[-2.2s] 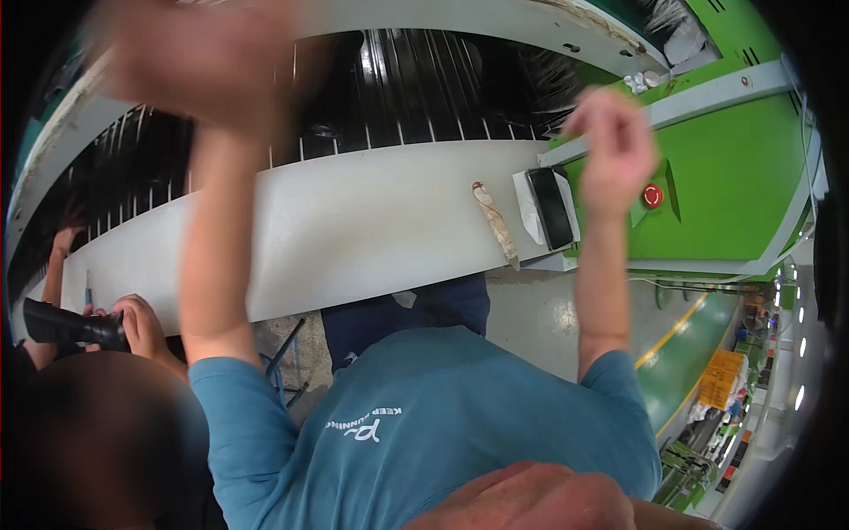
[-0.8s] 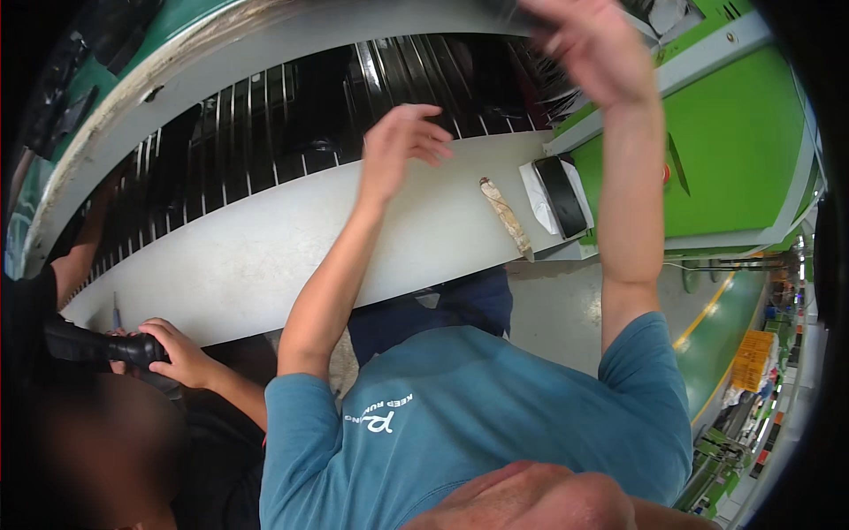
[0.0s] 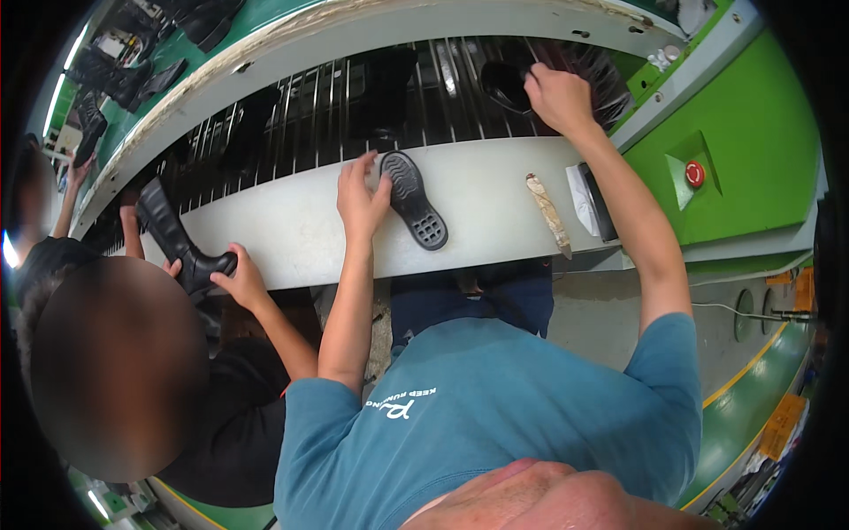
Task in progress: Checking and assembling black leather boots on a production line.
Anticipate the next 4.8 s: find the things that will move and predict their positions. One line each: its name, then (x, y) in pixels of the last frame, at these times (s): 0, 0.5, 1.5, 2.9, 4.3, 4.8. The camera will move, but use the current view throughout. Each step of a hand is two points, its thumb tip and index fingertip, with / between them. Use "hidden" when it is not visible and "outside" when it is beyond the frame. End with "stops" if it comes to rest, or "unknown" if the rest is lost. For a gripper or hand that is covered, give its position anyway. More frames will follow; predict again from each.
black rubber boot sole: (414, 200) (413, 184) (413, 184) (413, 204) (457, 165) (458, 163)
tall black leather boot: (508, 86) (546, 164) (510, 241) (522, 275) (508, 301) (508, 301)
left hand: (388, 174)/(374, 153) (563, 141)/(561, 60) (543, 216)/(548, 207) (410, 160)/(387, 139) (478, 191)/(468, 151) (480, 191)/(470, 154)
right hand: (530, 82)/(536, 80) (560, 129)/(569, 130) (518, 205)/(510, 211) (525, 202)/(492, 202) (509, 231)/(469, 226) (507, 231)/(470, 225)

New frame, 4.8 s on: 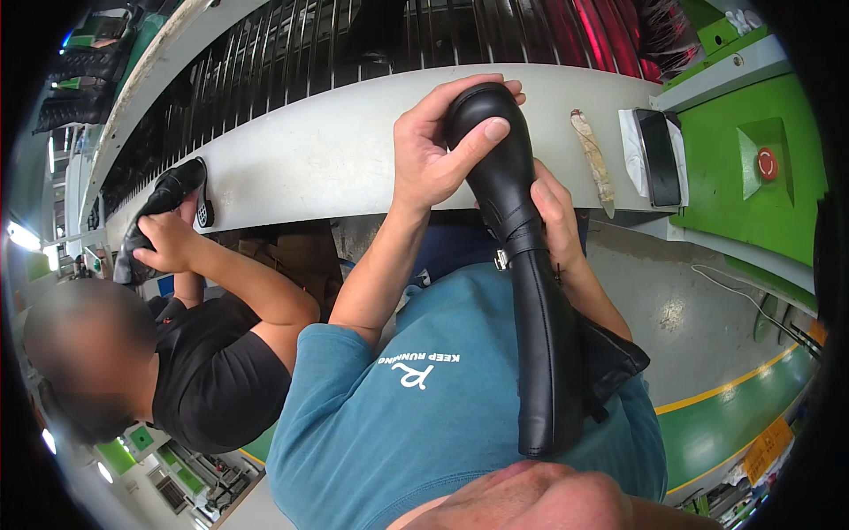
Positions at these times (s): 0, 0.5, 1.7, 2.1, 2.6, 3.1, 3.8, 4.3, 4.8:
black rubber boot sole: (480, 87) (479, 89) (459, 81) (497, 112) (497, 131) (490, 138) (496, 234) (471, 220) (468, 214)
tall black leather boot: (531, 265) (532, 266) (542, 233) (561, 250) (552, 263) (542, 258) (517, 128) (485, 141) (485, 138)
left hand: (508, 125)/(498, 77) (506, 127)/(494, 78) (495, 123)/(468, 77) (488, 166)/(461, 96) (478, 191)/(461, 122) (464, 188)/(455, 129) (455, 238)/(446, 182) (471, 234)/(458, 192) (468, 232)/(460, 194)
right hand: (539, 178)/(496, 163) (536, 180)/(494, 166) (509, 210)/(547, 158) (558, 185)/(587, 139) (571, 189)/(575, 148) (565, 183)/(556, 145) (548, 147)/(545, 144) (489, 229)/(478, 202) (487, 223)/(486, 196)

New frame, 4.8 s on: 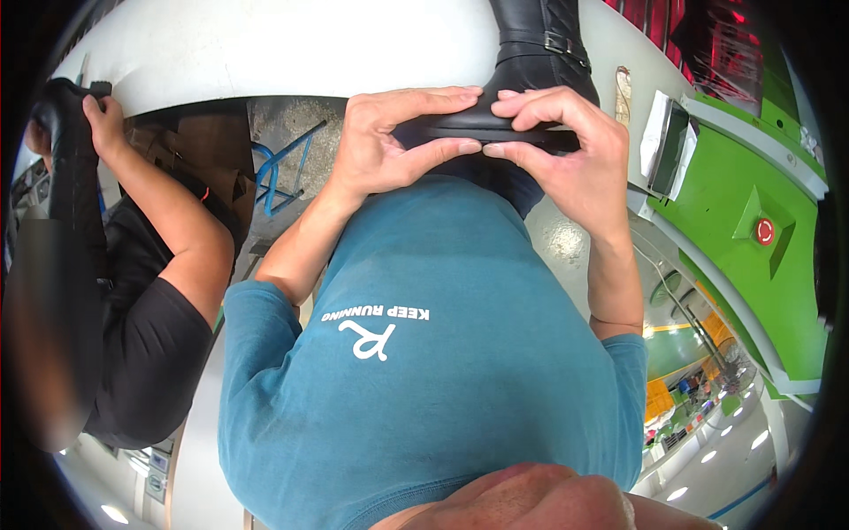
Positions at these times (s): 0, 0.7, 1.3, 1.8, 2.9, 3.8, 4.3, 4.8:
black rubber boot sole: (494, 135) (508, 134) (547, 173) (658, 122) (640, 95) (520, 110) (504, 118) (513, 119)
tall black leather boot: (539, 50) (551, 45) (571, 5) (584, 43) (560, 29) (488, 13) (485, 18) (489, 11)
left hand: (465, 149)/(475, 101) (506, 141)/(503, 107) (531, 171)/(554, 137) (590, 110)/(641, 36) (589, 99)/(609, 23) (426, 72)/(474, 61) (483, 128)/(465, 65) (476, 122)/(461, 61)
right hand: (500, 148)/(515, 119) (534, 131)/(564, 119) (598, 93)/(615, 55) (701, 138)/(712, 93) (665, 90)/(646, 52) (544, 129)/(590, 92) (528, 122)/(549, 117) (536, 137)/(568, 34)

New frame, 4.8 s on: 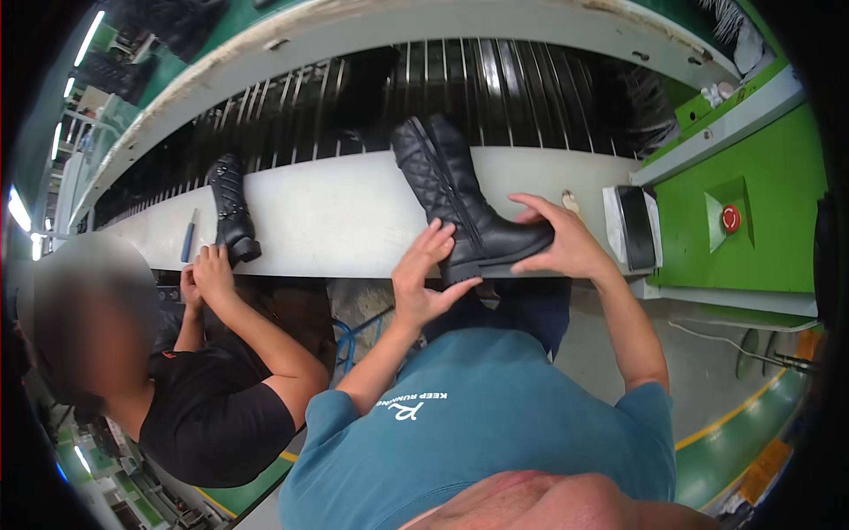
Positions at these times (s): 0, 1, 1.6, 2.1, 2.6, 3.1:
black rubber boot sole: (495, 268) (458, 257) (465, 250) (476, 282) (472, 297) hidden
tall black leather boot: (458, 201) (451, 187) (451, 190) (467, 185) (507, 202) hidden
left hand: (475, 278)/(451, 241) (452, 266)/(440, 228) (457, 253)/(437, 230) (466, 282)/(451, 266) (409, 248)/(429, 246) (420, 211)/(410, 207)
right hand: (515, 274)/(509, 194) (478, 255)/(480, 235) (483, 257)/(489, 224) (490, 214)/(484, 180) (493, 250)/(491, 220) outside

